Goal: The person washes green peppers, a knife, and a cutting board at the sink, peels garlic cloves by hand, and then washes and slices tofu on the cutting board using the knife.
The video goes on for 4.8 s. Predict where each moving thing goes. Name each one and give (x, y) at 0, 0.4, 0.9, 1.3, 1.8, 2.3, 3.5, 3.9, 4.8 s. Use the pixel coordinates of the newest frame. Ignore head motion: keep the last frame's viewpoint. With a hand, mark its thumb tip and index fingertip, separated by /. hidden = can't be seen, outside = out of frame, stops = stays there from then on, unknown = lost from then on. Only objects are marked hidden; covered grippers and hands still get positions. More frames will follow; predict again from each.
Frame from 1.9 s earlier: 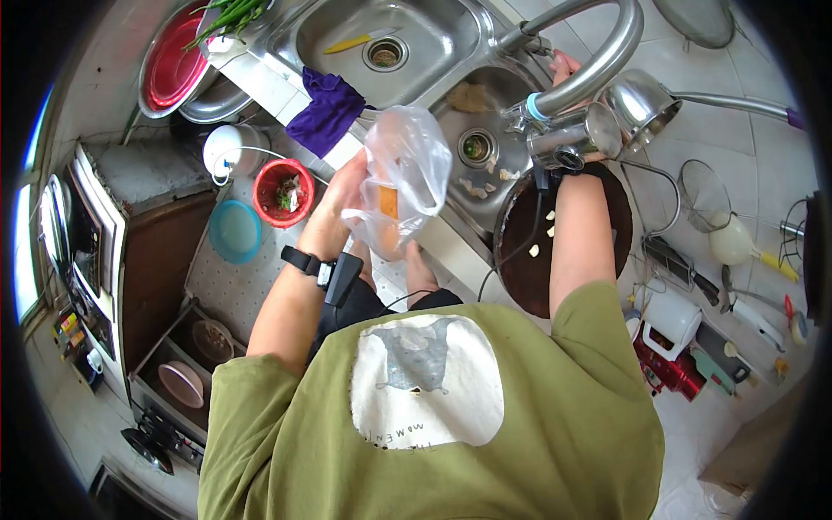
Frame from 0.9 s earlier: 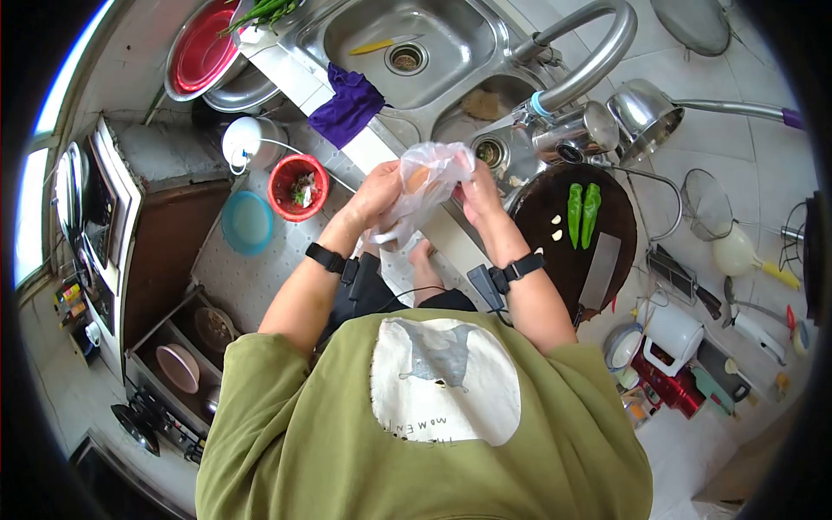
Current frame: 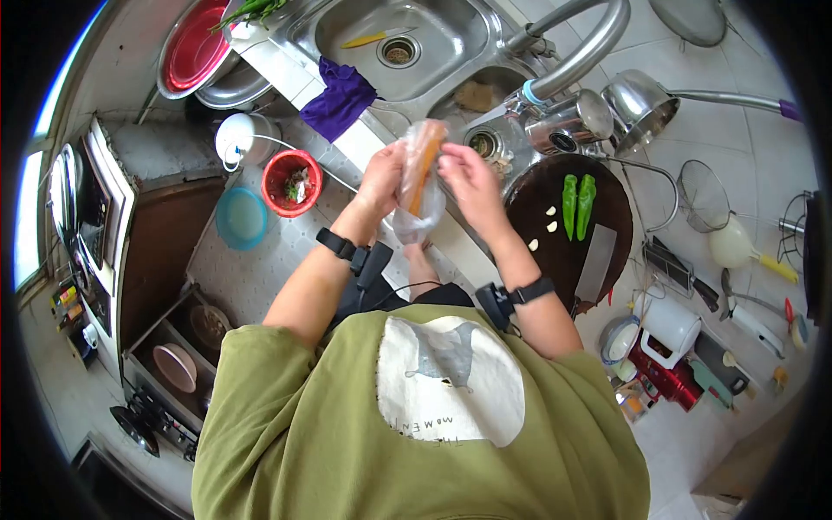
clear plastic bag: (419, 186) (427, 188) (420, 180) (434, 215) (433, 193) (438, 144) (275, 184) (292, 178) (292, 178)
long orange-brown tofu block: (421, 169) (415, 188) (451, 140) (460, 122) (455, 121) (451, 119) (464, 127) (465, 104) (468, 114)
left hand: (407, 143)/(423, 146) (425, 135)/(437, 135) (424, 141)/(435, 140) (446, 168)/(440, 169) (438, 156)/(432, 152) (439, 140)/(437, 136) (264, 187)/(257, 172) (278, 158)/(279, 142) (459, 117)/(468, 123)
right hand: (443, 161)/(442, 153) (423, 156)/(432, 127) (464, 115)/(462, 114) (444, 123)/(450, 125) (448, 123)/(444, 127) (442, 120)/(432, 124) (466, 110)/(457, 112) (476, 96)/(450, 102) (464, 119)/(451, 136)

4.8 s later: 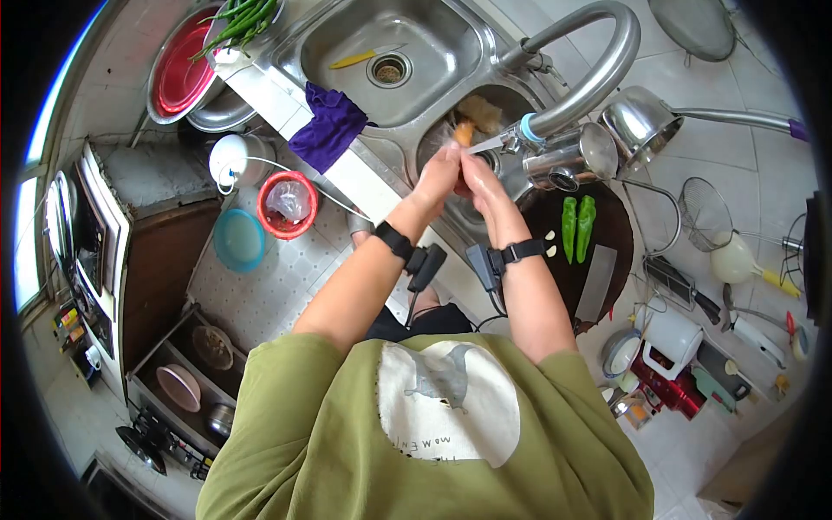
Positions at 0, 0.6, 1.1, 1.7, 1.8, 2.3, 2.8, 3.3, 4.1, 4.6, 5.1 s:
long orange-brown tofu block: (463, 139) (466, 173) (467, 184) (456, 144) (456, 156) (443, 154) (428, 162) (437, 171) (457, 212) (465, 223) (465, 222)
cleaver with black handle: (595, 286) (595, 286) (595, 286) (595, 286) (595, 286) (595, 286) (595, 286) (595, 286) (601, 294) (606, 294) (622, 306)
tan dish sponge: (480, 112) (480, 112) (480, 112) (480, 112) (480, 112) (480, 112) (451, 136) (419, 90) stops
left hand: (453, 144)/(463, 148) (475, 159)/(482, 156) (477, 184)/(468, 147) (477, 161)/(468, 145) (474, 168)/(465, 152) (462, 166)/(457, 150) (445, 172)/(441, 152) (450, 186)/(450, 169) (465, 213)/(462, 198) (472, 221)/(466, 203) (474, 217)/(466, 198)
right hand: (458, 145)/(445, 162) (477, 161)/(474, 164) (485, 114)/(472, 125) (567, 84)/(560, 81) (567, 83)/(560, 79) (532, 112)/(536, 100) (462, 142)/(468, 129) (521, 177)/(519, 170) (584, 327)/(600, 327) (577, 334)/(594, 330) (602, 345)/(606, 341)

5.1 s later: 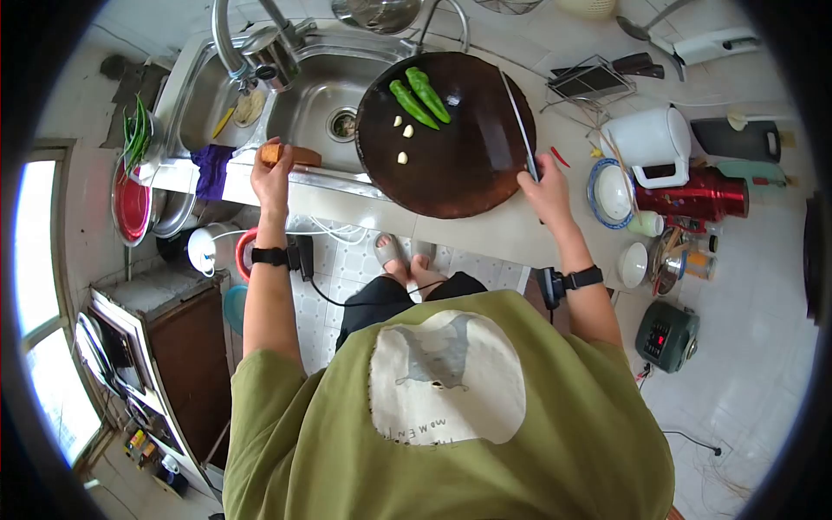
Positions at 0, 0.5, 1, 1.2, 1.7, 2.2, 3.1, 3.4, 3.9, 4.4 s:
long orange-brown tofu block: (290, 155) (327, 114) (472, 153) (478, 154) (470, 159) (467, 154) stops
cleaver with black handle: (519, 123) (533, 129) (549, 130) (549, 127) (537, 139) (524, 133) (525, 129) (515, 123) (521, 134) (506, 119)
left hand: (288, 146)/(281, 140) (341, 110)/(327, 92) (440, 180)/(438, 161) (461, 164)/(459, 143) (508, 147)/(518, 138) (505, 147)/(517, 134) (504, 146)/(516, 136) stops
right hand: (523, 171)/(532, 168) (537, 173)/(541, 176) (556, 170)/(561, 174) (561, 165)/(567, 165) (556, 189)/(563, 185) (545, 187)/(548, 176) (550, 180)/(551, 166) (539, 174)/(543, 165) (542, 184)/(545, 174) (530, 164)/(532, 153)

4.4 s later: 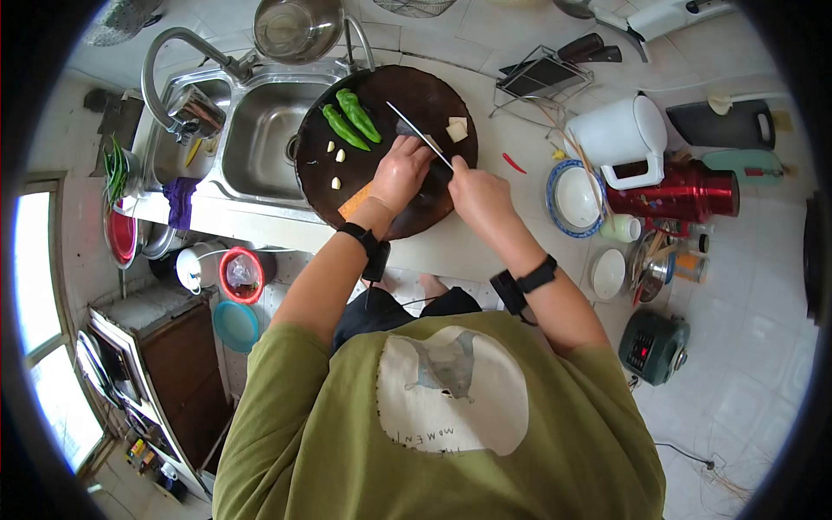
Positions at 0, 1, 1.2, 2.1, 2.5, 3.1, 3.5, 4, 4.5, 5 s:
long orange-brown tofu block: (383, 181) (378, 184) (377, 183) (384, 182) (378, 183) (375, 185) (374, 185) (372, 185) stops
cleaver with black handle: (420, 135) (423, 143) (424, 140) (445, 155) (445, 161) (437, 156) (420, 142) (413, 139) (433, 151) (426, 161)
left hand: (428, 162)/(435, 155) (427, 164)/(432, 156) (426, 163)/(431, 155) (421, 169)/(426, 153) (419, 167)/(423, 154) (421, 164)/(427, 156) (421, 164)/(425, 157) (420, 165)/(421, 155) stops
right hand: (457, 180)/(460, 167) (461, 190)/(466, 182) (460, 189)/(466, 181) (481, 202)/(486, 191) (481, 212)/(484, 196) (473, 204)/(477, 192) (453, 186)/(459, 178) (450, 187)/(453, 176) (469, 206)/(477, 196) (462, 208)/(467, 201)

